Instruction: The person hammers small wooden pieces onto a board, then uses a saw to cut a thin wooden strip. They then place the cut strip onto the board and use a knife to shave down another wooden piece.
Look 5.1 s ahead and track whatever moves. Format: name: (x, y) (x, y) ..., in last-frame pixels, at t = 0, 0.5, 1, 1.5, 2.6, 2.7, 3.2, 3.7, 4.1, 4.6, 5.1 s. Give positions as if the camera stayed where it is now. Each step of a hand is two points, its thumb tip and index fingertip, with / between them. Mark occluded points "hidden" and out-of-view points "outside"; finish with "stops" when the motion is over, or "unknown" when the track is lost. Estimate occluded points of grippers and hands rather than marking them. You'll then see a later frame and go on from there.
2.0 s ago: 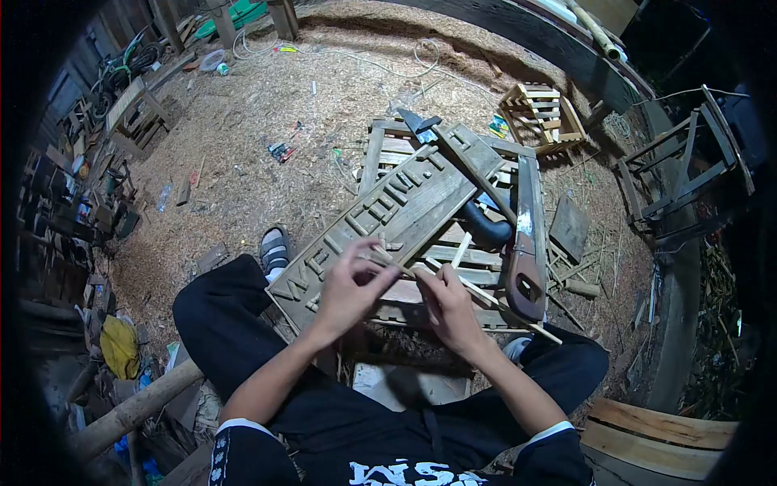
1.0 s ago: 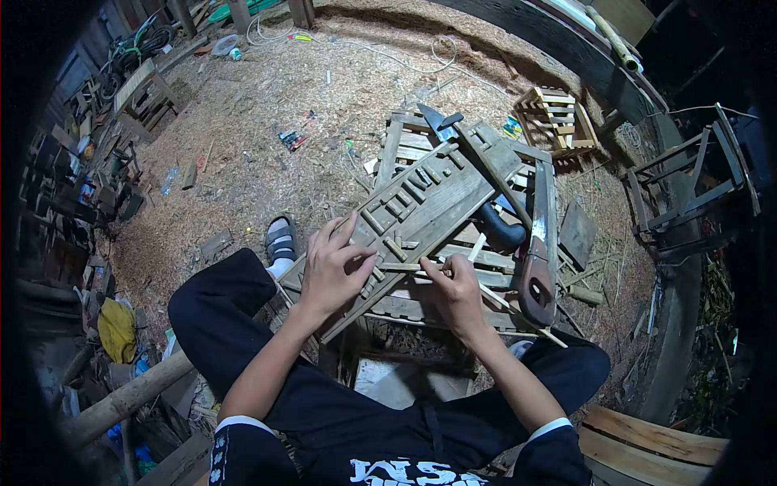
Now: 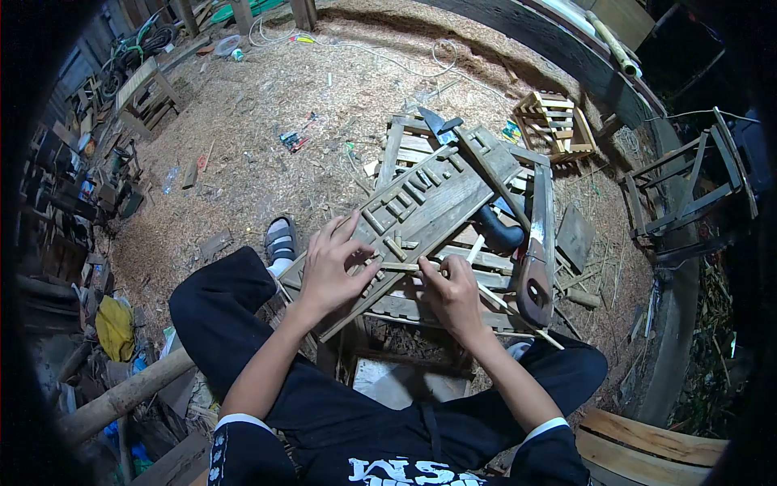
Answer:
short thin wooden strip: (410, 267) (407, 265) (399, 265) (399, 265) (398, 264) (397, 264) (399, 265) (441, 278) (451, 281) (451, 283) (449, 298)
left hand: (374, 264)/(366, 249) (377, 265)/(365, 248) (376, 263)/(365, 249) (374, 263)/(366, 250) (369, 259)/(365, 249) (368, 260)/(365, 250) (370, 258)/(366, 247) (443, 288)/(441, 273) (450, 290)/(452, 276) (453, 293)/(455, 273) (450, 283)/(449, 261)
right hand: (427, 280)/(421, 256) (414, 273)/(423, 252) (397, 264)/(410, 254) (397, 267)/(408, 259) (397, 267)/(408, 262) (398, 268)/(407, 263) (400, 266)/(406, 258) (450, 280)/(450, 274) (456, 282)/(454, 276) (461, 280)/(457, 273) (494, 282)/(474, 263)

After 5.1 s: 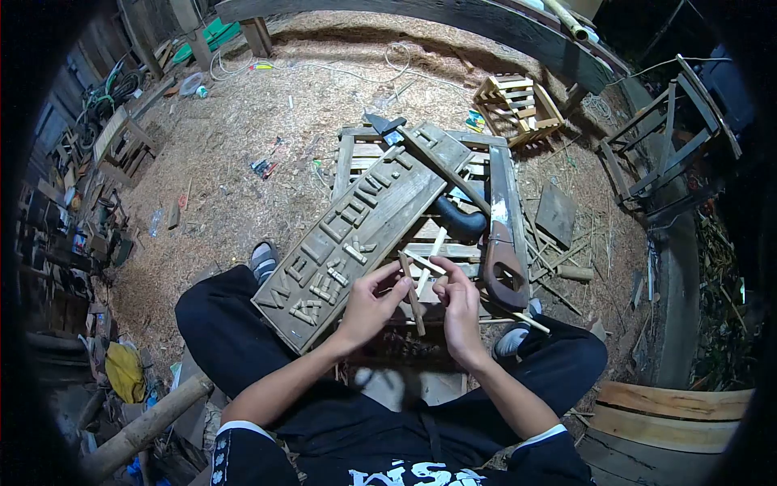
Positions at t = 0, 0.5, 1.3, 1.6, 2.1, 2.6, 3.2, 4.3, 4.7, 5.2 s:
short thin wooden strip: (412, 294) (414, 305) (416, 313) (414, 316) (414, 316) (413, 316) (411, 314) (423, 284) (450, 282) (439, 286)
left hand: (408, 279)/(407, 258) (413, 289)/(416, 268) (418, 297)/(423, 274) (416, 300)/(424, 278) (415, 301)/(423, 279) (412, 295)/(421, 276) (414, 296)/(420, 276) (421, 286)/(424, 277) (449, 286)/(452, 273) (443, 290)/(443, 277)
right hand: (451, 270)/(430, 255) (423, 285)/(425, 264) (423, 285)/(425, 272) (420, 288)/(426, 275) (422, 288)/(425, 270) (424, 281)/(423, 266) (423, 282)/(424, 269) (501, 268)/(498, 260) (543, 284)/(549, 268) (486, 289)/(505, 265)

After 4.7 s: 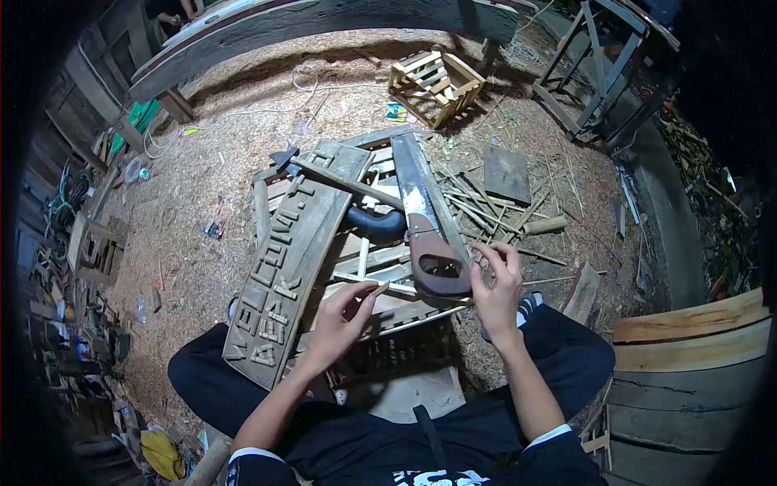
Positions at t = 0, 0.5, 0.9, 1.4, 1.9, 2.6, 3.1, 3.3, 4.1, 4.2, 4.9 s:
short thin wooden strip: (374, 293) (367, 299) (370, 302) (364, 298) (360, 296) (422, 301) (447, 294) (467, 275) stops
hand saw with brown handle: (422, 221) (420, 218) (425, 226) (432, 225) (411, 210) (466, 229) (478, 237) (507, 240) (478, 285) stops
left hand: (373, 297)/(375, 283) (371, 302)/(368, 289) (374, 307)/(372, 294) (366, 304)/(364, 291) (362, 299)/(361, 288) (423, 311)/(425, 295) (430, 298)/(441, 284) (460, 280)/(466, 269) (465, 278)/(462, 273) (464, 278)/(462, 272) (455, 284)/(465, 269)
right hand: (477, 263)/(477, 244) (416, 287)/(427, 258) (430, 302)/(434, 274) (425, 301)/(434, 279) (397, 265)/(408, 249) (466, 283)/(477, 271) (493, 287)/(491, 283) (517, 296)/(509, 298) (495, 342)/(479, 351) (493, 342)/(481, 348) (486, 332)/(496, 310)

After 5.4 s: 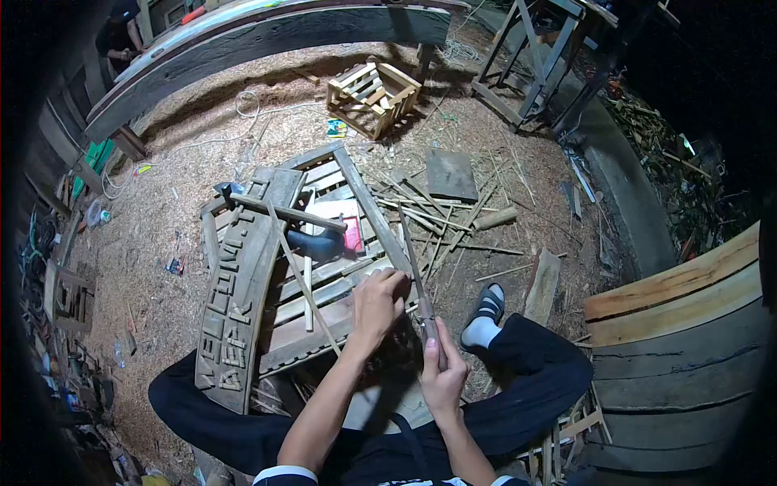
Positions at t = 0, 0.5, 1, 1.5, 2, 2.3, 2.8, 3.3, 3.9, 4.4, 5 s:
hand saw with brown handle: (422, 295) (422, 303) (422, 310) (420, 300) (418, 295) (418, 294) (418, 293) (420, 306) (419, 302) (422, 314) (423, 309)
right hand: (431, 338)/(438, 318) (433, 347)/(439, 325) (433, 354)/(441, 331) (430, 348)/(435, 327) (429, 340)/(435, 320) (428, 338)/(432, 319) (431, 339)/(435, 319) (435, 354)/(439, 332) (428, 342)/(433, 321) (434, 360)/(440, 338) (435, 352)/(440, 331)

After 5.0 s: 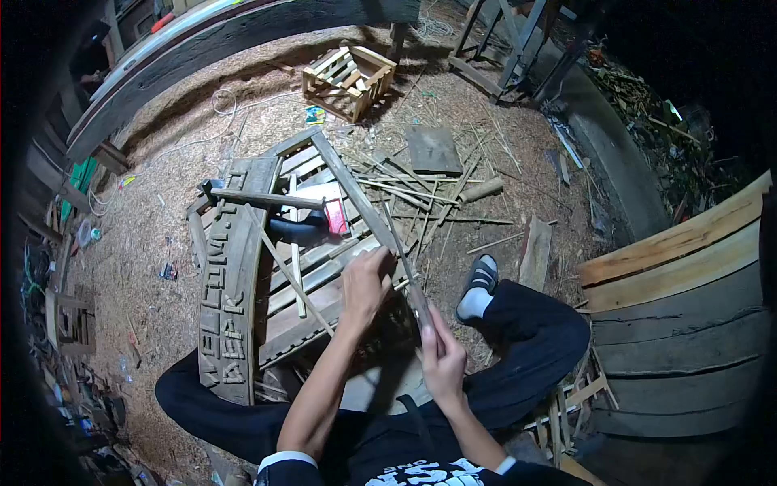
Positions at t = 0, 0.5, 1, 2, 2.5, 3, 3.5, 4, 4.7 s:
hand saw with brown handle: (412, 282) (412, 277) (415, 269) (421, 273) (425, 281) (421, 275) (429, 288) (423, 260) (417, 264)
right hand: (427, 324)/(431, 303) (425, 318)/(429, 298) (431, 309)/(435, 289) (434, 319)/(437, 298) (442, 327)/(446, 308) (437, 315)/(439, 295) (450, 333)/(450, 314) (441, 302)/(440, 285) (431, 303)/(434, 284)

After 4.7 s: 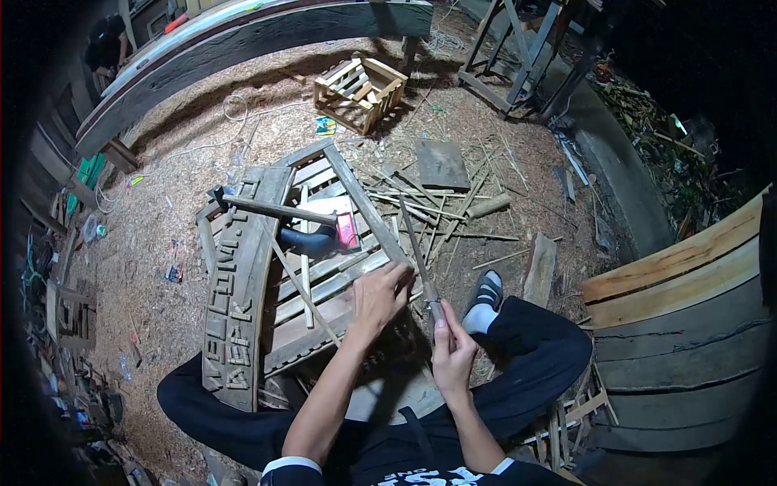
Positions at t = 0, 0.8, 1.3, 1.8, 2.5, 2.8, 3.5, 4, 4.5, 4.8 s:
hand saw with brown handle: (426, 279) (432, 297) (433, 302) (432, 298) (429, 287) (428, 288) (434, 306) (436, 306) (428, 292) (438, 309)
right hand: (439, 318)/(442, 299) (446, 341)/(451, 319) (448, 345)/(452, 320) (447, 345)/(449, 323) (442, 330)/(443, 311) (442, 331)/(444, 312) (451, 350)/(454, 330) (451, 351)/(454, 330) (442, 331)/(444, 311) (454, 350)/(454, 329)

